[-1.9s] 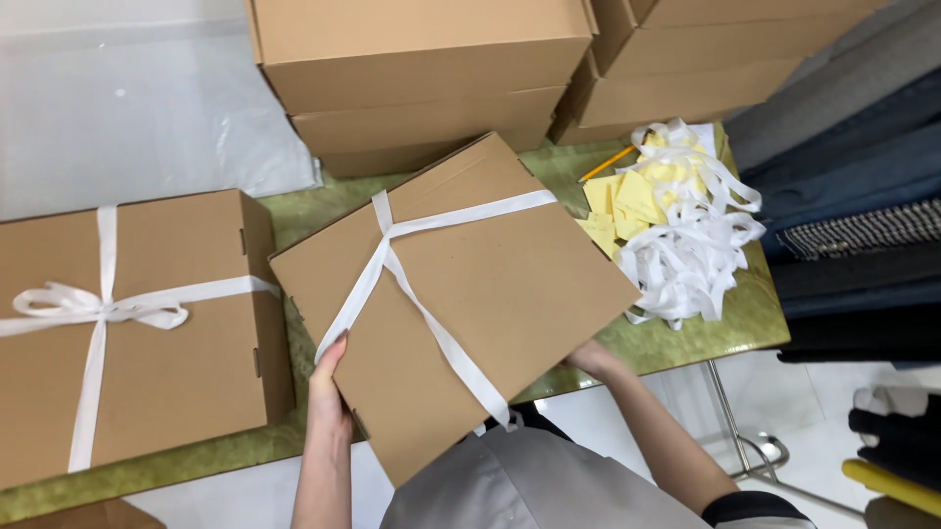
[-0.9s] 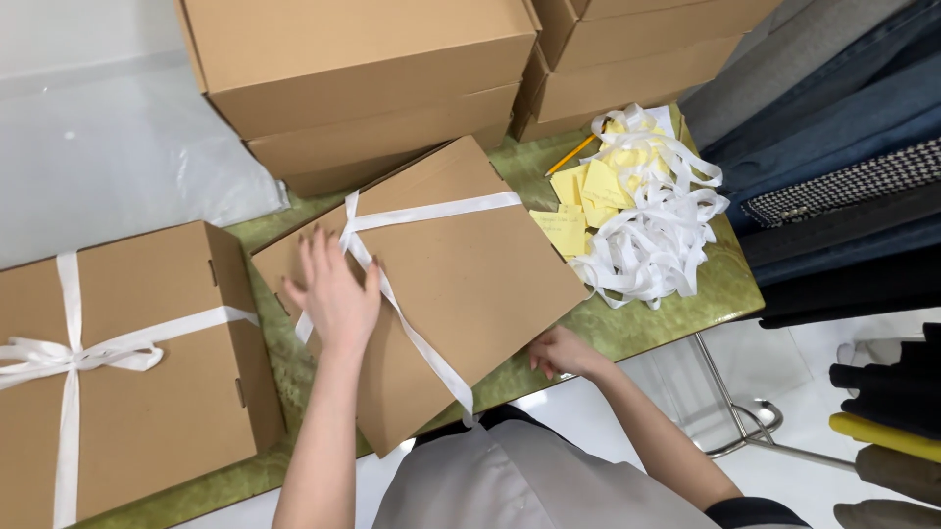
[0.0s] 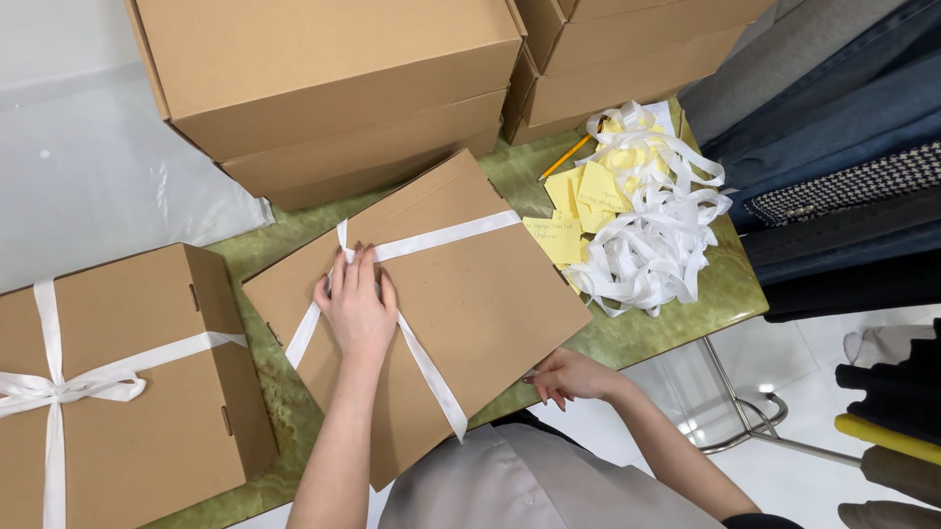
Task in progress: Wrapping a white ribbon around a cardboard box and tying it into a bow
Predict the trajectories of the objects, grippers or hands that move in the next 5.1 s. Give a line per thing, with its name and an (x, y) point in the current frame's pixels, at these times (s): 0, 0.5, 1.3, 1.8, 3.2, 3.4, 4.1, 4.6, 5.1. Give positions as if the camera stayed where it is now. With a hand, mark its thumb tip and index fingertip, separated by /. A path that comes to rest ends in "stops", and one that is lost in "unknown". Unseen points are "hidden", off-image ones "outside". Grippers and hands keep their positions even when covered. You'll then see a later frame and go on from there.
long white ribbon: (353, 256) (348, 247) (343, 244) (355, 258) (348, 302) (348, 302) (340, 290) (345, 279) (337, 267)
left hand: (382, 274)/(372, 248) (375, 273)/(357, 247) (347, 252)/(333, 246) (354, 267)/(346, 261) (395, 334)/(342, 324) (390, 345)/(335, 344) (420, 359)/(423, 368) (432, 350)/(433, 355) (436, 350)/(438, 354)
right hand: (535, 384)/(542, 402) (538, 382)/(546, 400) (526, 382)/(531, 400) (524, 381)/(527, 400) (523, 382)/(528, 397) (525, 382)/(532, 399) (544, 399)/(559, 417) (552, 396)/(567, 415) (546, 401)/(565, 421)

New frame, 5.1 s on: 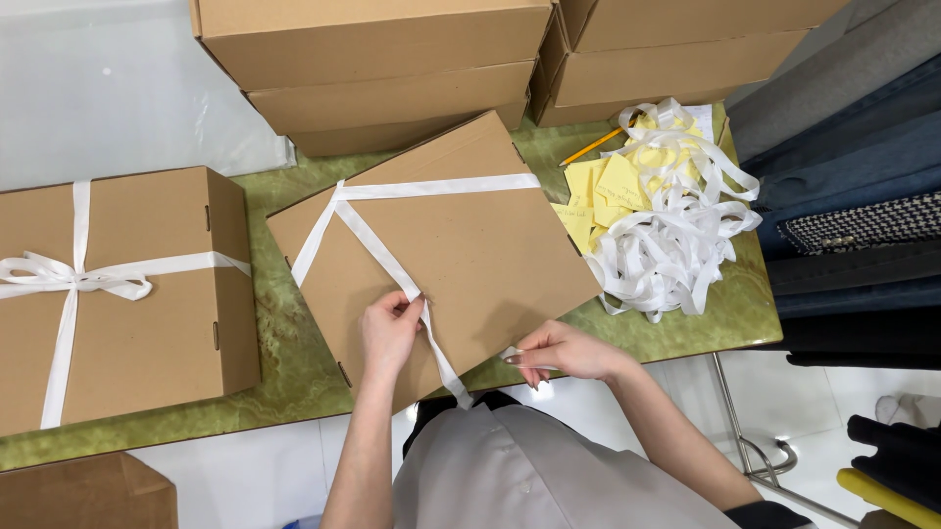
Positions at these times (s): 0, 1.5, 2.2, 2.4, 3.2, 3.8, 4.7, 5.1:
long white ribbon: (340, 198) (345, 203) (344, 152) (402, 139) (494, 68) (333, 223) (432, 227) (446, 230)
left hand: (423, 300)/(425, 305) (343, 222)/(335, 228) (252, 254)/(246, 224) (198, 252)/(185, 228) (141, 164)/(108, 100) (167, 18)/outside (499, 113)/(513, 72) (379, 231)/(364, 210)
right hand: (516, 363)/(531, 385) (361, 208)/(362, 178) (566, 66)/(566, 76) (718, 62)/(719, 72) (530, 6)/(509, 25) (346, 122)/(352, 132) (442, 193)/(433, 205) (583, 132)/(561, 170)

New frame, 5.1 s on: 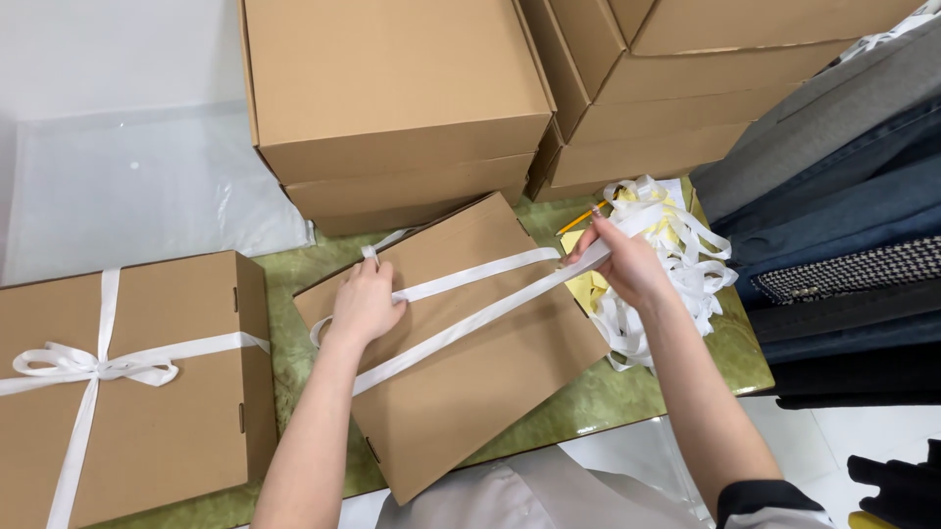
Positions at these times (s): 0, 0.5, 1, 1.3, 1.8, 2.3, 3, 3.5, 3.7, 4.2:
long white ribbon: (470, 301) (468, 294) (434, 328) (433, 338) (439, 344) (437, 353) (449, 338) (443, 324) (442, 321) (442, 314)
left hand: (402, 304)/(387, 284) (379, 344)/(373, 338) (335, 408)/(336, 417) (319, 442)/(324, 453) (306, 453)/(308, 476) (296, 476)/(277, 481) (417, 375)/(406, 374) (419, 357)/(413, 346) (417, 351)/(418, 331) (423, 331)/(429, 319)
right hand: (591, 214)/(575, 246) (570, 175)/(548, 210) (403, 147)/(404, 185) (393, 226)/(410, 204) (436, 322)/(459, 318) (433, 325)/(445, 322) (439, 327)/(445, 316) (438, 306)/(433, 271) (443, 299)/(435, 266) (456, 278)/(450, 249)

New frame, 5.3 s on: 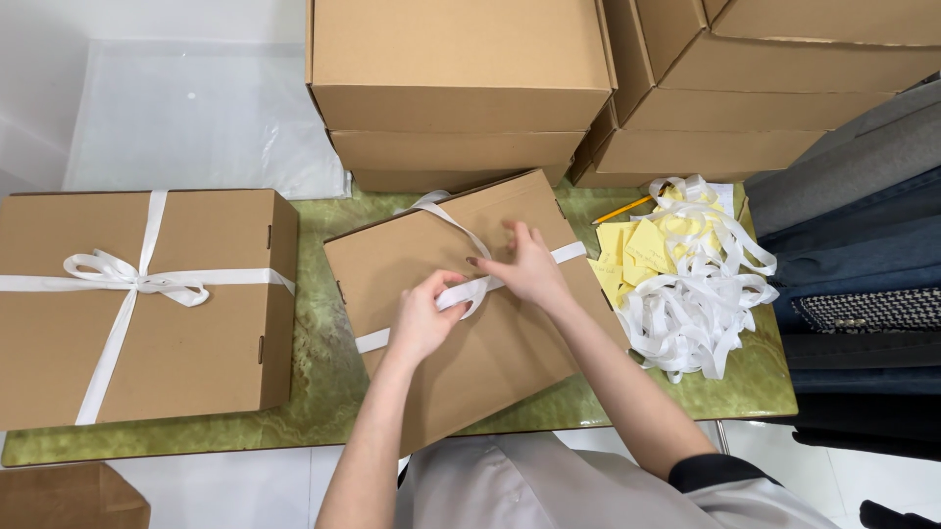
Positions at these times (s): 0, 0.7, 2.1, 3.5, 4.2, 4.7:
long white ribbon: (475, 289) (478, 274) (467, 263) (495, 298) (494, 305) (496, 307)
left hand: (466, 308)/(463, 283) (464, 298)/(451, 276) (464, 276)/(470, 283) (476, 301)/(466, 307) (481, 296)/(470, 300) (486, 300)/(477, 303)
right hand: (473, 264)/(503, 227) (493, 268)/(493, 270) (470, 190)/(466, 198) (570, 356)/(580, 369) (619, 470)/(603, 437) (514, 353)/(522, 332)

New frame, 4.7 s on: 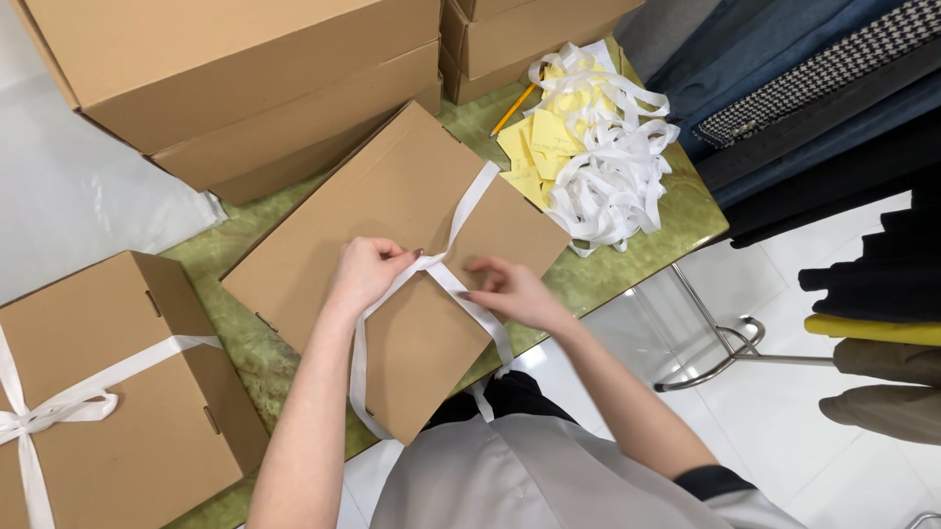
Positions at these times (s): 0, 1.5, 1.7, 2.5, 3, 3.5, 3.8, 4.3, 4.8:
long white ribbon: (431, 263) (403, 277) (404, 276) (407, 275) (417, 278) (426, 286) (422, 286) (423, 289) (422, 279)
left hand: (416, 262)/(410, 268) (266, 224)/(262, 224) (279, 208)/(273, 209) (200, 149)/(201, 163) (169, 122)/(153, 87) (290, 204)/(262, 173) (324, 221)/(300, 186) (312, 211)/(299, 180) (292, 225)/(240, 195)
right hand: (469, 299)/(467, 275) (473, 301)/(478, 310) (471, 303)/(479, 311) (473, 284)/(489, 295) (483, 280)/(497, 291) (485, 280)/(490, 291) (484, 285)/(488, 294) (489, 295)/(495, 303) (522, 223)/(526, 207)

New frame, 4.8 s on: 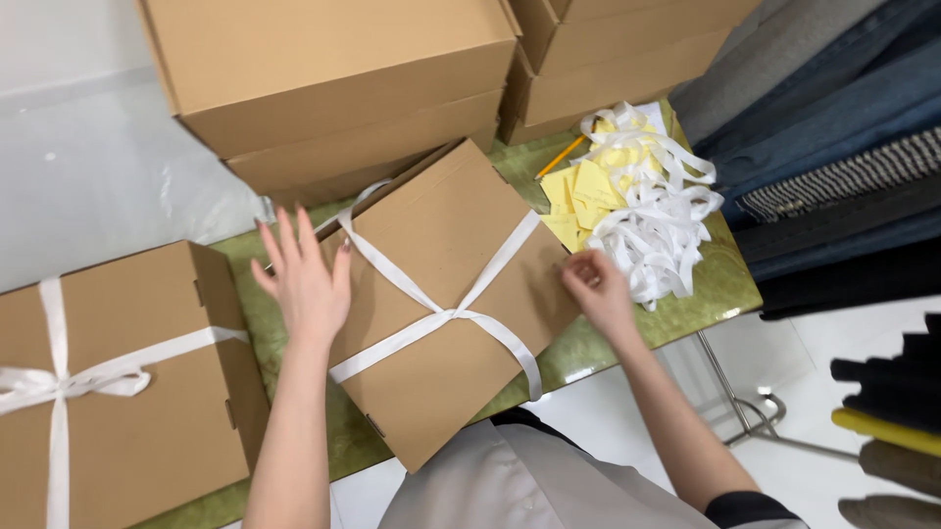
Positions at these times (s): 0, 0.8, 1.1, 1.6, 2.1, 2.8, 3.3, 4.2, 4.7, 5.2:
flat brown cardboard box: (437, 298) (446, 301) (444, 307) (435, 309) (449, 306) (410, 267) (411, 239) (373, 207) (355, 197) (359, 144)
long white ribbon: (454, 313) (453, 313) (453, 320) (434, 307) (405, 274) (447, 225) (456, 208) (439, 183) (449, 139) (492, 64)
left hand: (346, 247)/(304, 213) (368, 416)/(332, 380) (382, 425)/(328, 389) (324, 445)/(277, 389) (273, 412)/(251, 389) (197, 447)/(158, 343) (296, 360)/(187, 302) (289, 337)/(243, 292) (292, 327)/(205, 280) (301, 301)/(164, 242)
right hand: (561, 275)/(567, 260) (528, 230)/(523, 239) (530, 230)/(519, 237) (552, 221)/(547, 218) (622, 175)/(568, 188) (550, 128)/(540, 133) (537, 105)/(540, 120) (529, 204)/(516, 144) (522, 196)/(517, 143) (554, 135)/(551, 93)

